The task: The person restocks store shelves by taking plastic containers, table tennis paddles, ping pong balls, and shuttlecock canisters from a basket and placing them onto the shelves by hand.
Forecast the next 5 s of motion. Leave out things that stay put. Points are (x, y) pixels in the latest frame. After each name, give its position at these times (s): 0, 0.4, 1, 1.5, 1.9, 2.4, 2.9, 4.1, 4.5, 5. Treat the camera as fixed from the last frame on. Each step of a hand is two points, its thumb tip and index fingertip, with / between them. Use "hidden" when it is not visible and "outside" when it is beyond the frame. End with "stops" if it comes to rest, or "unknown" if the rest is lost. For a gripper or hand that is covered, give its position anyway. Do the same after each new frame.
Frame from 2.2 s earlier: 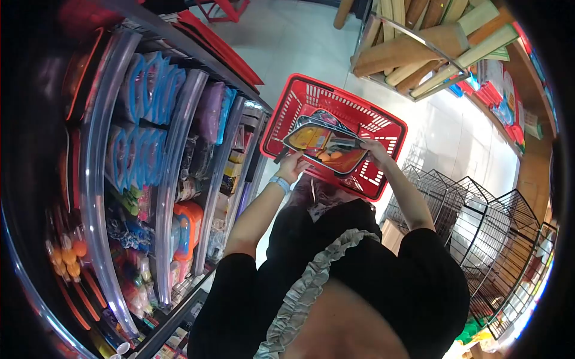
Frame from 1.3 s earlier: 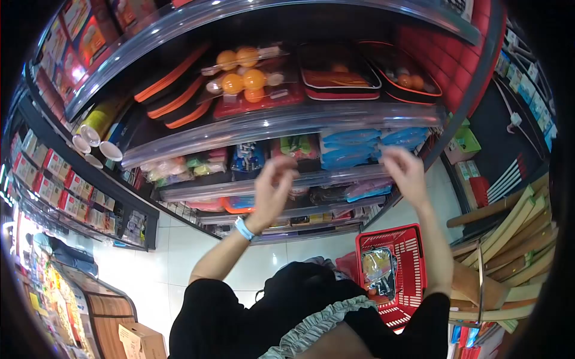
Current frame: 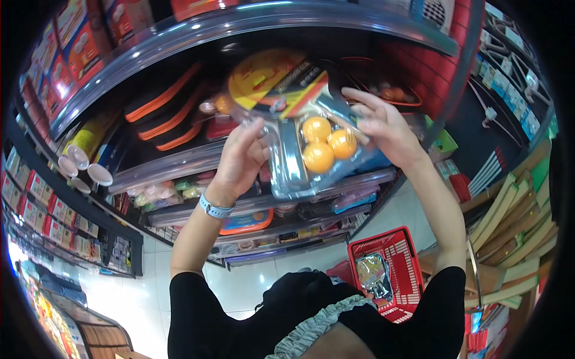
yellow paddle blister pack with orange balls: (296, 117) (388, 193) (379, 275) (378, 272) (378, 276) (378, 276) (378, 276) hidden hidden hidden
red paddle blister pack with orange and white balls: (218, 104) (218, 104) (218, 104) (218, 104) (218, 104) (248, 98) (349, 162) (369, 282) (375, 279) (340, 304)
left hand: (255, 119)/(269, 118) (377, 217)/(382, 200) (366, 276)/(367, 277) (321, 222)/(322, 215) (218, 145)/(203, 127) (204, 129)/(218, 116) (307, 168)/(318, 167) (365, 282)/(363, 284) (322, 263)/(323, 262) (135, 157)/(128, 131)
right hand: (362, 125)/(345, 94) (426, 229)/(419, 206) (393, 288)/(394, 283) (390, 259)/(390, 253) (323, 116)/(311, 116) (291, 87)/(287, 82) (414, 187)/(400, 162) (390, 301)/(388, 302) (398, 292)/(399, 289) (285, 151)/(283, 143)

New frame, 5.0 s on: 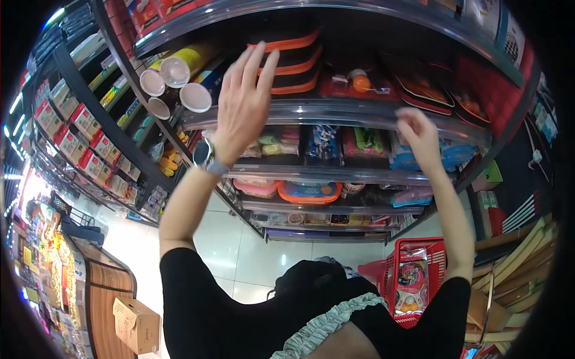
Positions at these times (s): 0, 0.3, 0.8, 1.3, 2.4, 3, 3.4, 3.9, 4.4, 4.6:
black paddle case with orange zipper: (286, 39) (286, 38) (298, 38) (325, 51) (413, 286) (406, 266) (409, 263) (419, 269) stops
left hand: (261, 83)/(275, 52) (245, 55)/(255, 26) (257, 51)/(268, 28) (288, 66)/(312, 38) (416, 257)/(434, 253) (399, 264)/(404, 256) (379, 268)/(383, 262) (372, 228)/(379, 215) (268, 79)/(288, 51) (272, 76)/(286, 49)
right hand: (400, 123)/(398, 116) (330, 34)/(334, 44) (306, 22)/(309, 43) (337, 33)/(330, 40) (429, 313)/(427, 305) (422, 281)/(422, 277) (424, 277)/(433, 277) (433, 265)/(438, 259) (382, 147)/(377, 140) (345, 121)/(340, 115)

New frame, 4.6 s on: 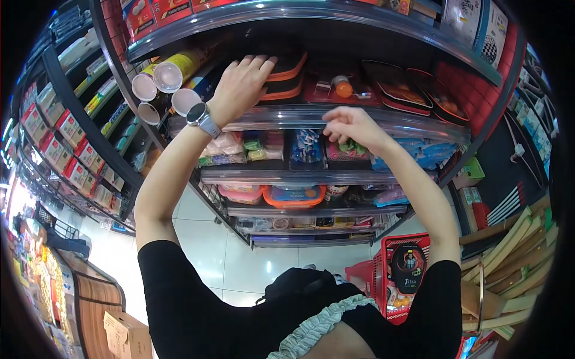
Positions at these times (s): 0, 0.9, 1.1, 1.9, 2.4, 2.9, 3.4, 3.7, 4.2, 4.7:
black paddle case with orange zipper: (281, 66) (276, 81) (286, 76) (374, 58) (413, 144) (404, 246) (405, 286) (404, 269) (404, 266) (404, 263)
blue KASUP shuttlecock tube: (197, 91) (211, 77) (215, 73) (215, 76) (204, 103) stops
left hand: (260, 83)/(274, 57) (234, 98)/(235, 65) (216, 102)/(215, 84) (219, 103)/(217, 87) (258, 103)/(261, 86) (407, 243)/(405, 250) (401, 282)/(399, 284) (406, 280)/(404, 280) (378, 274)/(376, 276) (308, 233)/(310, 226)
right hand: (330, 125)/(325, 120) (294, 61)/(289, 71) (301, 55)/(299, 63) (400, 51)/(389, 52) (459, 172)/(448, 164) (440, 275)/(436, 258) (431, 301)/(432, 292) (418, 288)/(424, 281) (420, 286)/(427, 280) (393, 214)/(393, 204)

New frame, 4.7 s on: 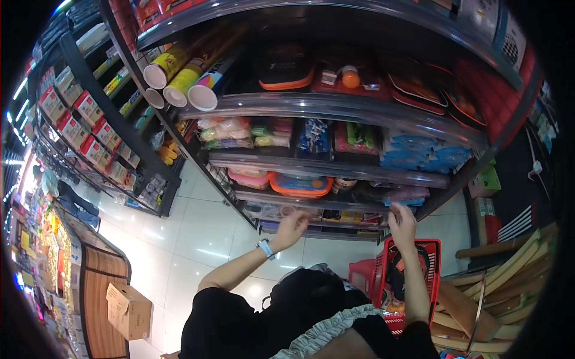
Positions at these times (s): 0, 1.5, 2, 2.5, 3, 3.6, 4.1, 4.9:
yellow and purple shuttlecock tube: (191, 75) (191, 75) (191, 75) (209, 48) (231, 59) (327, 120) (458, 269) (425, 314)
yellow and purple shuttlecock tube: (170, 63) (170, 63) (168, 60) (181, 60) (194, 59) (257, 93) (447, 248) (435, 305)
left hand: (305, 223)/(309, 216) (184, 105)/(174, 78) (164, 82)/(158, 61) (152, 51)/(164, 50) (192, 44)/(205, 39) (238, 100)/(258, 98) (420, 301)/(425, 269) (430, 316)/(426, 316)
right hand: (393, 215)/(394, 204) (249, 72)/(254, 65) (190, 86)/(196, 64) (201, 70)/(207, 30) (211, 67)/(242, 44) (322, 174)/(347, 129) (451, 327)/(466, 297) (425, 353)/(425, 343)

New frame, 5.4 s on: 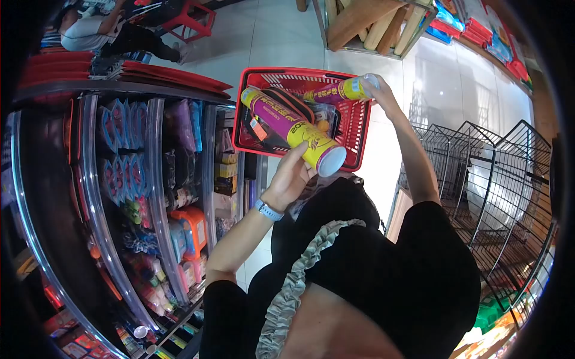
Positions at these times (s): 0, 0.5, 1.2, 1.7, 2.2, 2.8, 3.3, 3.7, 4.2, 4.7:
yellow and purple shuttlecock tube: (340, 92) (354, 90) stops
yellow and purple shuttlecock tube: (292, 129) (319, 114) (326, 90) (333, 85) stops
blue KASUP shuttlecock tube: (140, 331) (140, 331) (140, 331) (140, 331) (140, 331) (140, 331) (131, 331) (125, 331) (122, 305) (243, 269)
dark navy shuttlecock tube: (150, 349) (150, 349) (150, 349) (150, 349) (150, 349) (150, 349) (138, 345) (138, 338) (136, 326) (137, 286)
left hand: (304, 141)/(316, 134) (327, 124)/(337, 118) (321, 117)/(331, 122) (250, 185)/(256, 182) (201, 257)/(200, 251) (155, 355)/(148, 339) (150, 357)/(137, 340) (136, 344)/(129, 328) (143, 337)/(132, 317) (172, 319)/(153, 276)
right hand: (364, 82)/(364, 80) (344, 132)/(343, 98) (318, 104)/(324, 100) (343, 101)/(341, 95) (212, 158)/(207, 151) (145, 332)/(132, 343) (139, 329)/(131, 339) (138, 330)/(130, 341) (159, 322)/(154, 329) (271, 278)/(286, 290)

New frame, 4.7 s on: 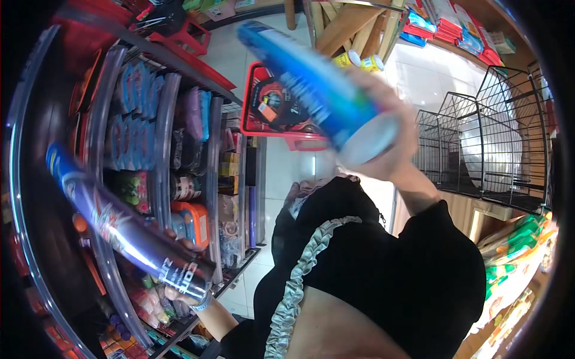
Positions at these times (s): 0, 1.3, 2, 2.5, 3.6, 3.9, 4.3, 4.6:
blue KASUP shuttlecock tube: (319, 90) (359, 78) stops
dark navy shuttlecock tube: (130, 229) (347, 134) (360, 123) (355, 131) stops
bunch of clear ping pong ball tubes with blue caps: (112, 319) (112, 319) (112, 319) (112, 319) (109, 322) (106, 317) (106, 323) (113, 346)
left hand: (173, 289)/(153, 229) (344, 117)/(352, 134) (348, 121)/(356, 131) (259, 190)/(265, 184) (115, 333)/(116, 333) (108, 331)/(115, 329) (106, 337)/(111, 323) outside/(114, 346)
right hand: (333, 148)/(369, 93) (356, 89)/(363, 64) (396, 90)/(391, 88) (345, 94)/(341, 89) (109, 326)/(100, 311) (98, 320)/(95, 307) (102, 333)/(105, 326) (115, 352)/(113, 336)

